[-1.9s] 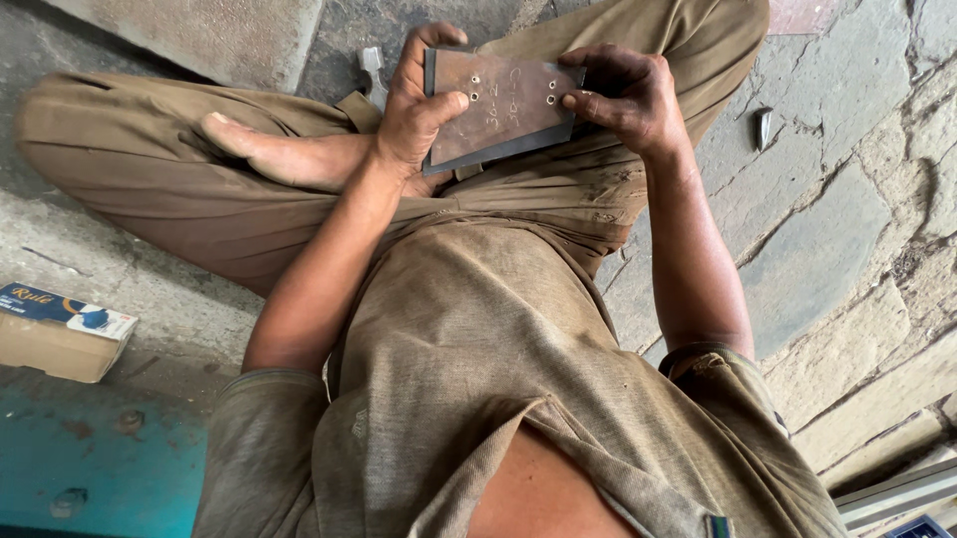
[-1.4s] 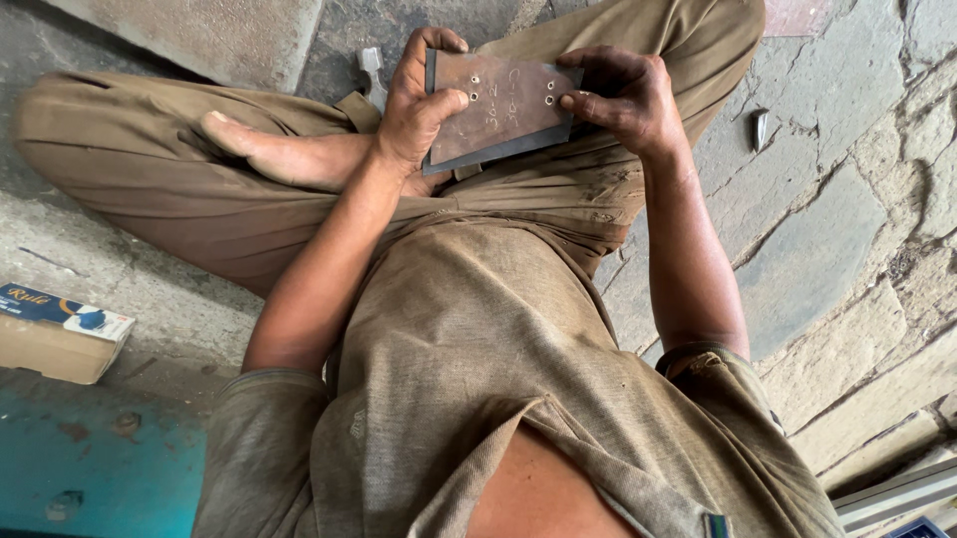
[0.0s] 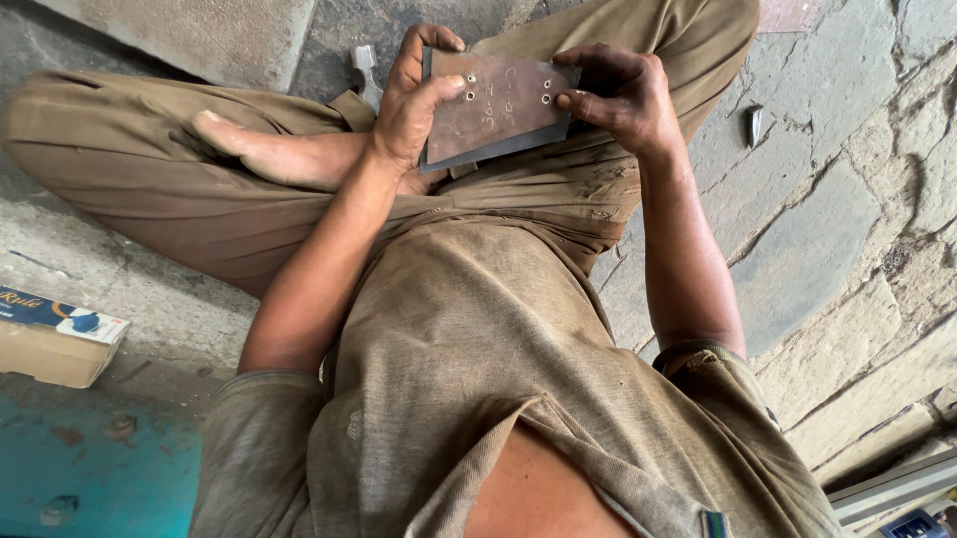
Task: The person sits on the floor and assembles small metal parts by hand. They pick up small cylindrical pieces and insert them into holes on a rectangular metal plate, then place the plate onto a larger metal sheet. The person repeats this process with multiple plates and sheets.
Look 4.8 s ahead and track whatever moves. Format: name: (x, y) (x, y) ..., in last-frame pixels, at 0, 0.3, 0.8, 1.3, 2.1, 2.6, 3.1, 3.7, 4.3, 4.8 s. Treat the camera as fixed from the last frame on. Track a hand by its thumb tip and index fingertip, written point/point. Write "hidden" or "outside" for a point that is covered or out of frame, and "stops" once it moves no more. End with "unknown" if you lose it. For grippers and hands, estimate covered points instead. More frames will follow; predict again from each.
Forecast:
brown metal template plate with four holes: (493, 102) (494, 102) (493, 102) (493, 100) (469, 64) (472, 41) (472, 31) (464, 33) (447, 35) (448, 36)
blue-grey trapezoid metal sheet: (496, 114) (497, 114) (496, 114) (496, 112) (474, 78) (478, 56) (478, 47) (471, 47) (454, 48) (456, 48)
left hand: (456, 88)/(452, 50) (457, 84)/(455, 48) (450, 82)/(453, 51) (453, 80)/(452, 48) (411, 49)/(403, 12) (418, 26)/outside (415, 24)/outside (408, 28)/outside (396, 28)/outside (397, 25)/outside
right hand: (560, 103)/(561, 61) (559, 102)/(561, 61) (560, 101)/(560, 63) (575, 85)/(568, 35) outside outside outside outside (518, 1)/outside outside

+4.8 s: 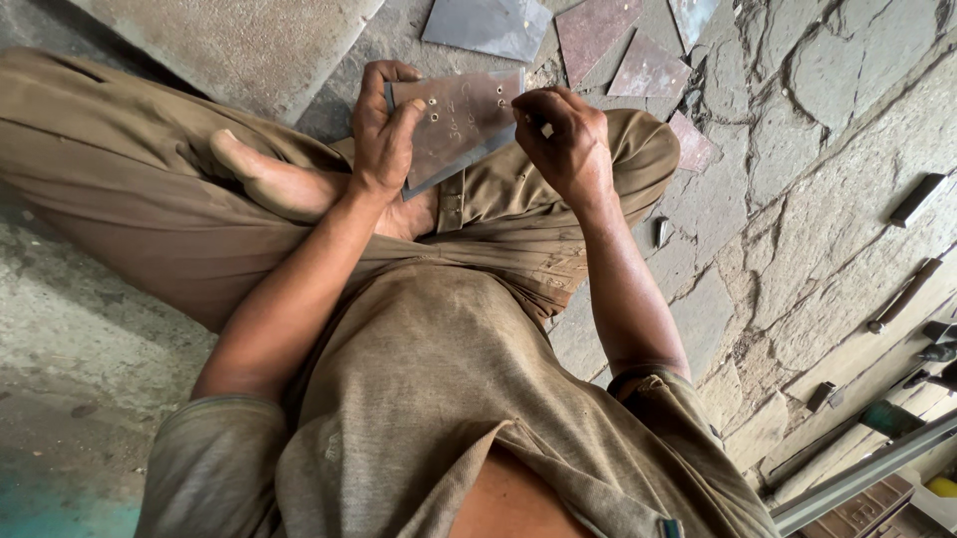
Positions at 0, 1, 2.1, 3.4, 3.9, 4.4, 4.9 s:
brown metal template plate with four holes: (456, 123) (439, 111) (448, 117) (449, 137) (452, 138) (781, 171) (762, 174)
blue-grey trapezoid metal sheet: (461, 133) (435, 132) (442, 131) (469, 149) (485, 154) (503, 96) outside
thin metal marking pin: (508, 105) (434, 115) hidden hidden hidden hidden outside
left hand: (415, 104)/(410, 77) (411, 99)/(404, 74) (407, 99)/(401, 74) (411, 112)/(409, 84) (384, 79)/(411, 74) (392, 33)/(424, 44) outside
right hand: (518, 110)/(517, 101) (451, 127)/(449, 111) (538, 60)/(529, 56) (504, 157)/(504, 79) (500, 177)/(507, 91) (708, 208)/(711, 163) (707, 209)/(697, 154)

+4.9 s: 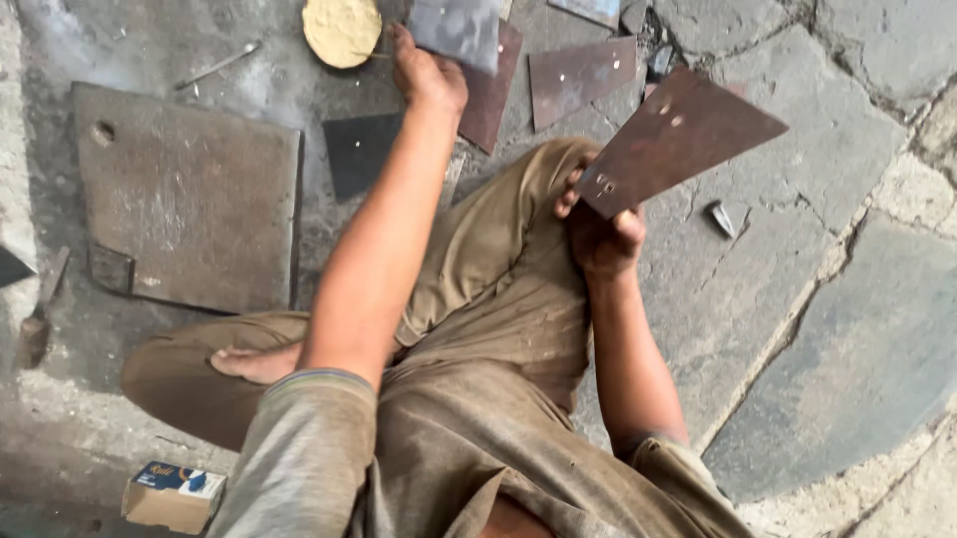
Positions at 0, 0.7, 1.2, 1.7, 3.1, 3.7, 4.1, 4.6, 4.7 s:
brown metal template plate with four holes: (676, 138) (662, 79) (647, 86) (624, 124) (440, 248) stops
blue-grey trapezoid metal sheet: (455, 25) outside outside outside hidden hidden hidden hidden hidden
dark grey trapezoid metal sheet: (10, 267) (10, 267) outside hidden (445, 245) (456, 255) stops
left hand: (391, 28)/(410, 8) (155, 131)/(140, 125) outside (212, 51)/(171, 42) (402, 257)/(400, 215) (399, 262)/(398, 228) stops
right hand: (624, 216)/(597, 157) (619, 164)/(594, 119) (643, 152)/(619, 134) (590, 194)/(572, 164) (503, 260)/(473, 207) (491, 256)/(467, 205) stops

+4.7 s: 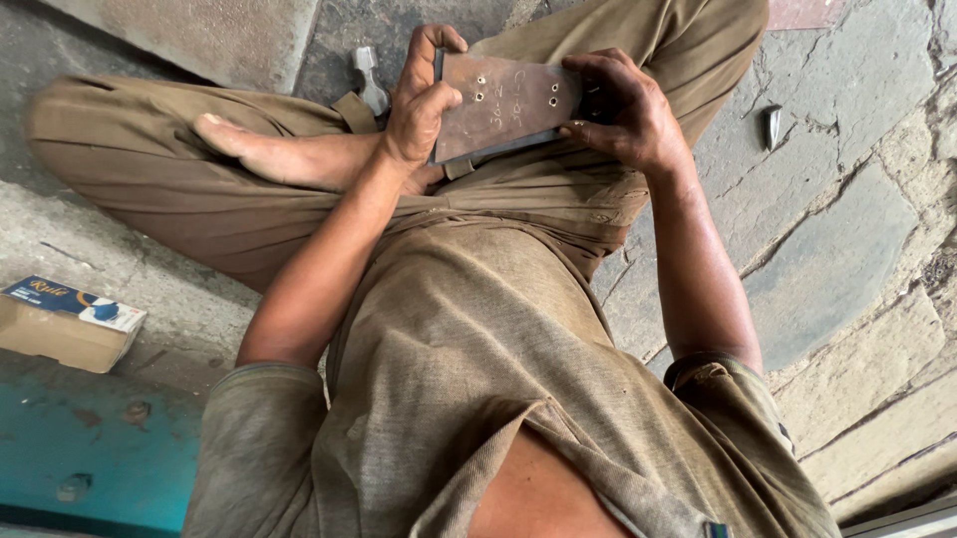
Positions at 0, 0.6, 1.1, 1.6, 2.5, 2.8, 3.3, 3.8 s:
left hand: (451, 100)/(459, 50) (472, 87)/(467, 49) (475, 91)/(474, 56) (475, 87)/(471, 53) (471, 86)/(472, 40) (472, 86)/(473, 51) (473, 87)/(473, 31) (477, 86)/(479, 46)
right hand: (567, 133)/(570, 62) (569, 135)/(585, 48) (581, 96)/(578, 72) stops

